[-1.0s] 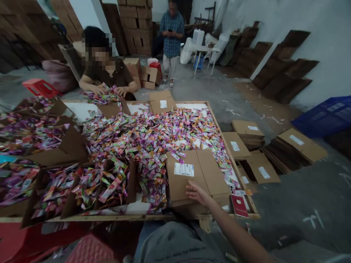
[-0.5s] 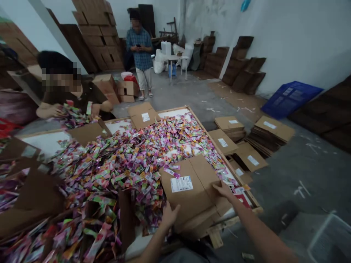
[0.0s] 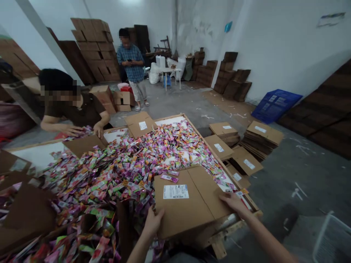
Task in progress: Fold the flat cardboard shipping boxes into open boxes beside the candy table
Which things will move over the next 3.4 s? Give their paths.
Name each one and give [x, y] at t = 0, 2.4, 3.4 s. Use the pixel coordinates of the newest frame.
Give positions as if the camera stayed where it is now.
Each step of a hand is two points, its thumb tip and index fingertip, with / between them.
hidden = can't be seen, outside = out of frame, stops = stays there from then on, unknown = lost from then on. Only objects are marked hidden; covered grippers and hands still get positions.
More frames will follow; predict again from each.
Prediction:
left hand: [163, 209]/[157, 203] [189, 201]/[172, 207] unknown

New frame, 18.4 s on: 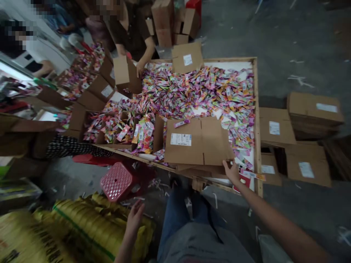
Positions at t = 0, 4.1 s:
brown cardboard box with white label: [197, 142] [175, 124]
left hand: [144, 203]/[141, 201] [162, 119]/[165, 119]
right hand: [223, 160]/[230, 159] [236, 138]/[238, 129]

